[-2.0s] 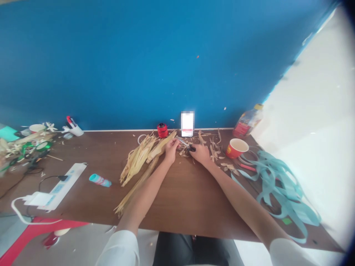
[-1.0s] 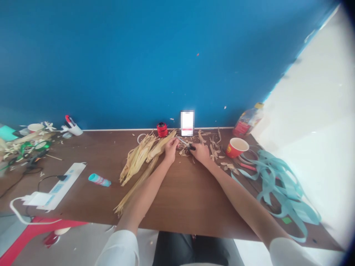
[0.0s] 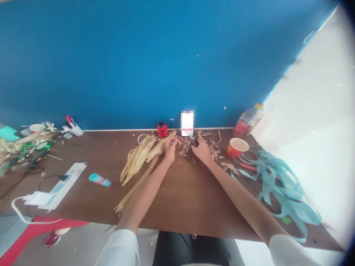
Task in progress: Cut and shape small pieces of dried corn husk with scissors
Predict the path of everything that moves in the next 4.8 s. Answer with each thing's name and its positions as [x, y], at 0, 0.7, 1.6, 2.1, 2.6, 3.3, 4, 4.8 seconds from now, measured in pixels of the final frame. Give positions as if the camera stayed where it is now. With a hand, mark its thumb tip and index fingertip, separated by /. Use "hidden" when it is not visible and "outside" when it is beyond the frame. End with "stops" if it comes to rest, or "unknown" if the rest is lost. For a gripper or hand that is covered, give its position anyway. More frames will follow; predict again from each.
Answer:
black-handled scissors: [194, 142] [193, 142] [194, 142] [194, 144] [193, 144] [194, 144] [193, 150] [189, 159]
small corn husk piece: [176, 139] [185, 143] [186, 145] [181, 142] [181, 141] [177, 140] [179, 140] [181, 142]
left hand: [178, 139]/[176, 139] [186, 144]/[186, 143] [188, 146]/[189, 147] [182, 141]/[183, 141] [182, 142]/[182, 143] [179, 140]/[178, 142] [180, 141]/[179, 141] [182, 142]/[180, 143]
right hand: [192, 145]/[194, 145] [188, 144]/[190, 142] [191, 143]/[191, 142] [191, 145]/[192, 147] [191, 145]/[192, 147] [194, 147]/[199, 147] [196, 151]/[197, 151] [192, 150]/[192, 150]

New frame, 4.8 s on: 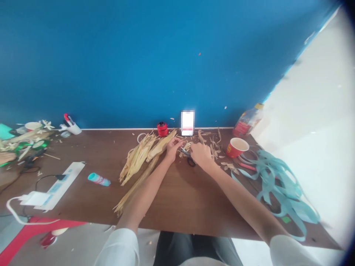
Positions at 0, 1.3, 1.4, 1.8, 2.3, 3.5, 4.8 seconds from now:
left hand: [183, 142]/[180, 142] [185, 146]/[187, 150] [185, 146]/[186, 150] [182, 145]/[183, 149] [184, 145]/[185, 149] stops
right hand: [192, 149]/[192, 150] [189, 144]/[186, 142] [189, 143]/[185, 140] [187, 144]/[185, 142] [188, 144]/[186, 146] stops

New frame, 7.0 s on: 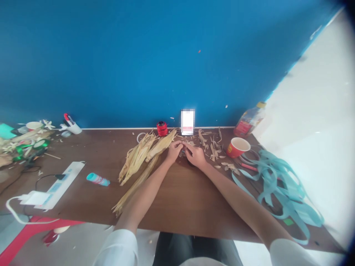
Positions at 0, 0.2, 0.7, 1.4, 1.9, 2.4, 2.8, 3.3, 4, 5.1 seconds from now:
left hand: [183, 145]/[184, 148] [182, 146]/[183, 149] [183, 145]/[185, 146] [183, 142]/[186, 141] stops
right hand: [187, 149]/[182, 143] [186, 149]/[183, 143] [189, 148]/[185, 143] [186, 148]/[185, 148] [188, 146]/[186, 147] [189, 147]/[188, 148] stops

